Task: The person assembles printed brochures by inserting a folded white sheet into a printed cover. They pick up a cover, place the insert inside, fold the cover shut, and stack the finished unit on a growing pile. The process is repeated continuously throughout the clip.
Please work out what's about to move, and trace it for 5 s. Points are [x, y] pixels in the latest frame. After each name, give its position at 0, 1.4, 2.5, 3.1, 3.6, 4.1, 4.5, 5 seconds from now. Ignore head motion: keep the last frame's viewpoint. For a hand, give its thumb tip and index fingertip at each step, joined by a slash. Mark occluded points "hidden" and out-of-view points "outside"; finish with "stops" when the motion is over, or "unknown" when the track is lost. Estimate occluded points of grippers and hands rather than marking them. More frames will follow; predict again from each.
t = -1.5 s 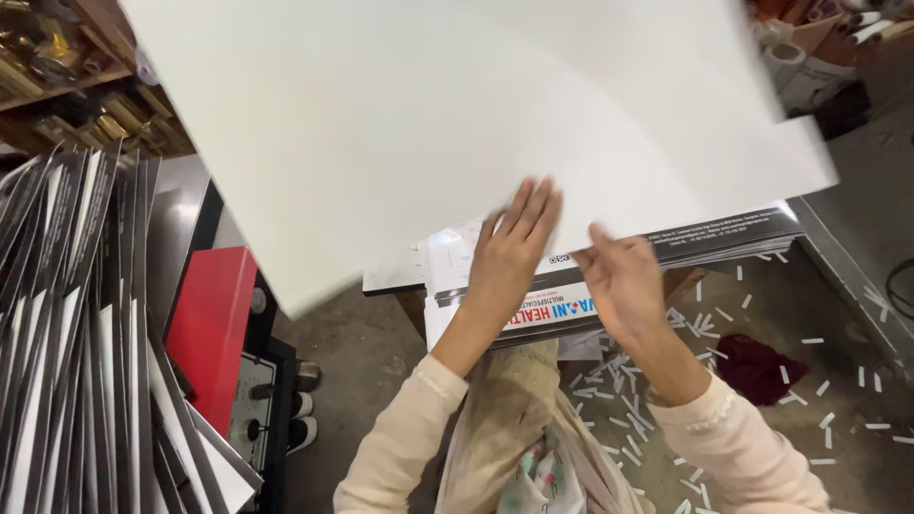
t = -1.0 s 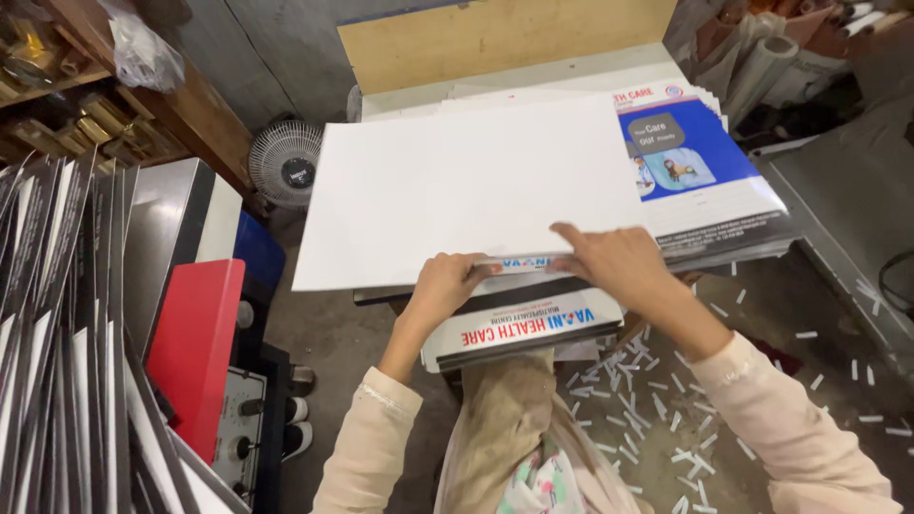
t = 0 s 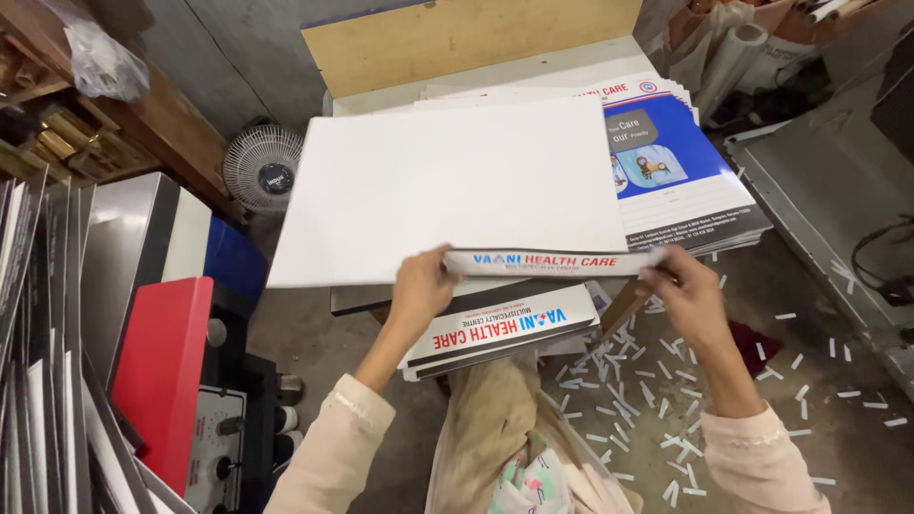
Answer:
blue and white printed folder: [457, 193] [563, 119] [553, 114] [546, 116] [551, 120] stops
left hand: [462, 273]/[457, 250] [491, 263]/[466, 221] [473, 264]/[473, 240] [475, 251]/[477, 239] [473, 254]/[477, 247] [471, 255]/[475, 251] [475, 254]/[478, 248] [469, 258]/[474, 251]
right hand: [643, 270]/[641, 261] [511, 249]/[508, 232] [514, 246]/[512, 237] [480, 249]/[476, 242] [477, 246]/[481, 245] [477, 249]/[477, 246] stops

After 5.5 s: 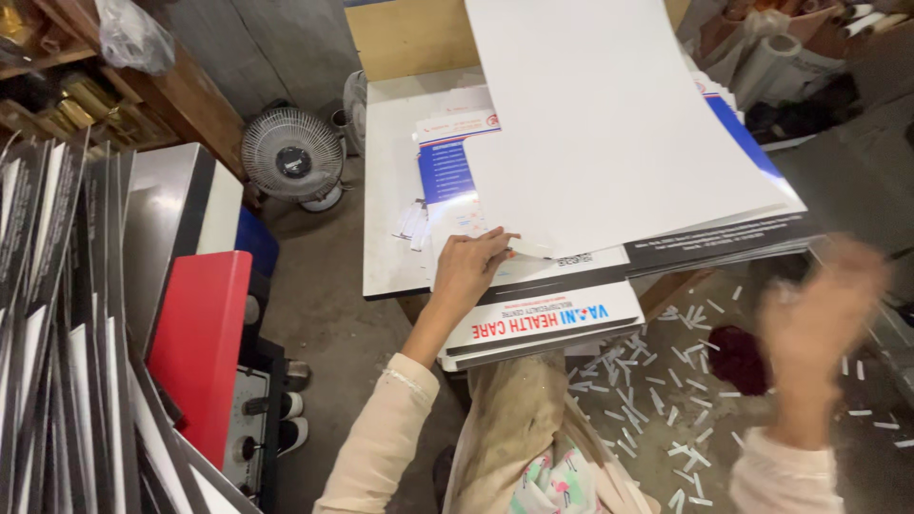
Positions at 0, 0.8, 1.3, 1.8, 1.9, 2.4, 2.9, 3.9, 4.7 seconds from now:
blue and white printed folder: [607, 126] [559, 145] [433, 173] [438, 177] [439, 178] [438, 181] [437, 191] [489, 219] [226, 162]
left hand: [510, 252]/[513, 246] [543, 278]/[533, 286] [490, 239]/[454, 203] [494, 228]/[461, 207] [496, 230]/[464, 205] [488, 228]/[471, 201] [538, 258]/[535, 220] [548, 325]/[567, 290] [186, 345]/[216, 309]
right hand: [779, 289]/[810, 259] [580, 287]/[585, 279] [617, 247]/[618, 247] [614, 237]/[621, 242] [612, 234]/[623, 240] [501, 307]/[527, 225] [609, 193]/[632, 117] [601, 323]/[588, 314] [303, 352]/[241, 293]

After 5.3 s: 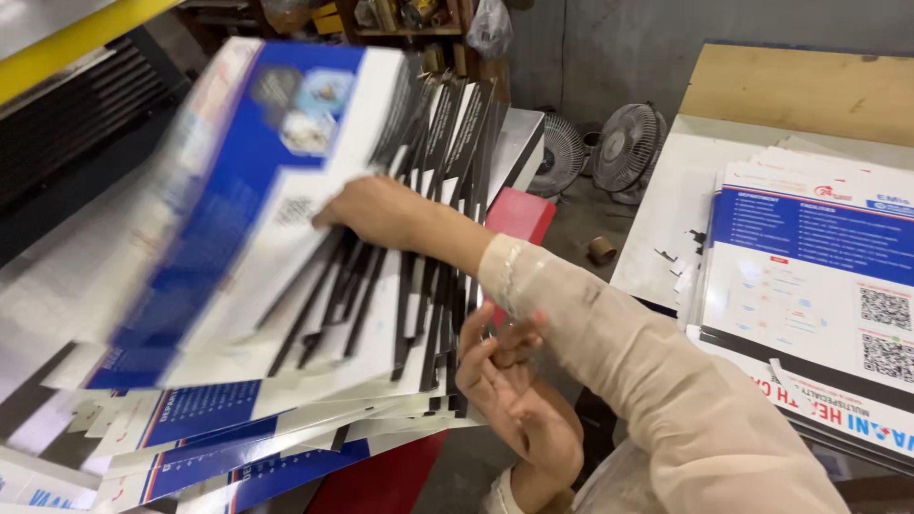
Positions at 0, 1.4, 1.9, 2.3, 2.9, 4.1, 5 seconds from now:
blue and white printed folder: [828, 278] [828, 278] outside outside [704, 134] [748, 238] outside
left hand: [516, 407]/[485, 335] [809, 460]/[812, 392] [773, 447]/[771, 365] [788, 450]/[789, 384] [905, 277]/[896, 241] [868, 334]/[870, 290] outside
right hand: [340, 214]/[312, 220] [907, 468]/[896, 411] outside/[900, 399] outside outside [912, 341]/outside outside

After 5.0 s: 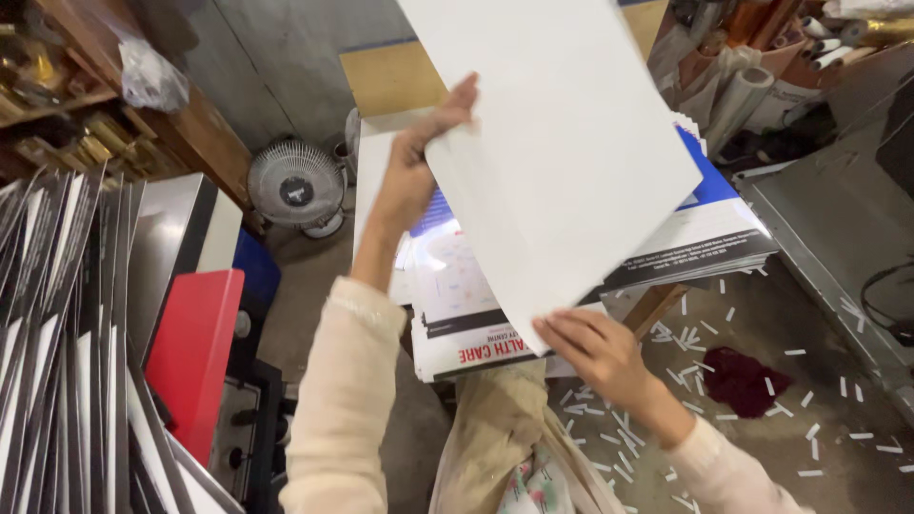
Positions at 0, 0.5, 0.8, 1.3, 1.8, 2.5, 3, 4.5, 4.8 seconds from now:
blue and white printed folder: [550, 150] [573, 143] [575, 144] [557, 152] [562, 155] [563, 155] [562, 160] [435, 217] [430, 212]
left hand: [467, 154]/[464, 135] [494, 282]/[495, 267] [492, 288]/[481, 247] [493, 289]/[501, 269] [494, 283]/[499, 269] [494, 283]/[499, 272] [495, 282]/[496, 273] [485, 268]/[447, 246] [484, 262]/[470, 233]
right hand: [561, 342]/[539, 318] [508, 275]/[505, 272] [500, 282]/[504, 247] [517, 273]/[521, 272] [495, 277]/[497, 273] [498, 274]/[498, 272] [641, 269]/[657, 264] [612, 261]/[625, 270] [610, 252]/[631, 220]

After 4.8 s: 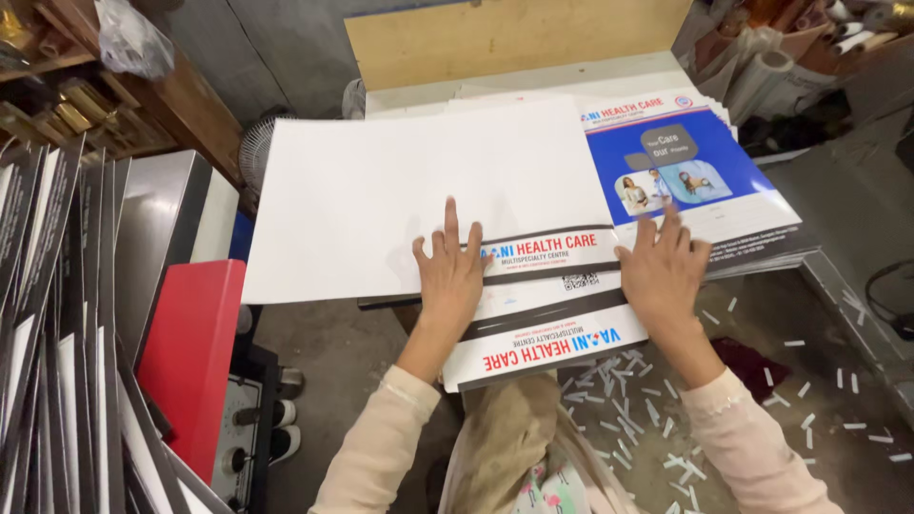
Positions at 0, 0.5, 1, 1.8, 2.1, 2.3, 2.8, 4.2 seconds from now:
blue and white printed folder: [428, 203] [438, 203] [437, 202] [455, 189] [60, 219] outside outside hidden
blue and white printed folder: [628, 200] [628, 200] [628, 200] [628, 200] [628, 200] [628, 200] [628, 200] [631, 138]
left hand: [488, 257]/[473, 226] [482, 262]/[476, 231] [537, 286]/[521, 235] [397, 248]/[415, 240] outside/[29, 350] outside outside [594, 354]/[542, 267]
right hand: [621, 247]/[644, 213] [562, 307]/[605, 233] [594, 293]/[594, 245] [454, 330]/[481, 244] [240, 323]/[161, 277] outside outside [665, 215]/[650, 205]

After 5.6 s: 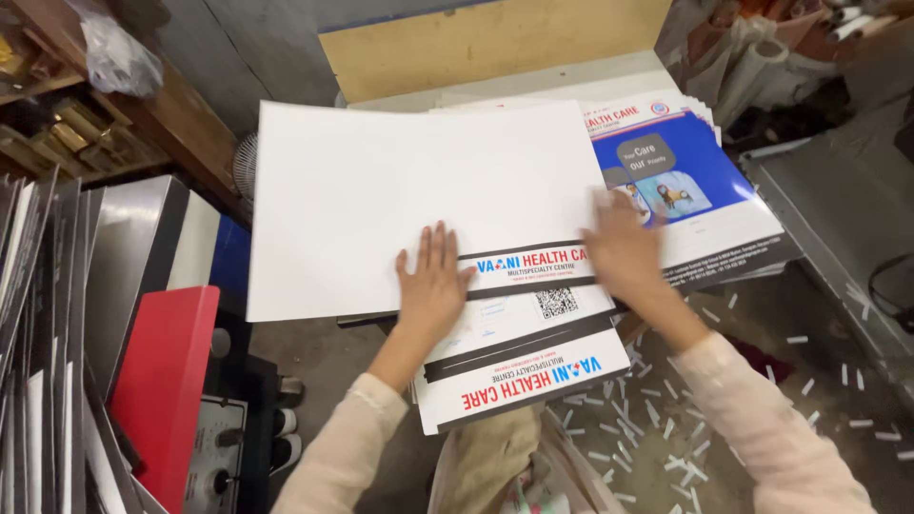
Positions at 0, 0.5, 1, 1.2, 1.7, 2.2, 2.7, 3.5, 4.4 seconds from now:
blue and white printed folder: [428, 207] [528, 225] [583, 179] [589, 189] [598, 179] [576, 193] [583, 182] [581, 189] [566, 193]
left hand: [471, 269]/[449, 232] [422, 229]/[429, 231] [471, 313]/[463, 285] [484, 306]/[477, 292] [486, 313]/[471, 244] [488, 319]/[487, 303] [488, 318]/[494, 300] [494, 318]/[489, 308] [487, 314]/[481, 309]
right hand: [586, 237]/[598, 201] [620, 354]/[614, 351] [514, 309]/[486, 298] [498, 307]/[492, 296] [498, 309]/[501, 300] [500, 313]/[498, 306] [493, 303]/[496, 305] [492, 307]/[496, 301] [782, 304]/[799, 307]

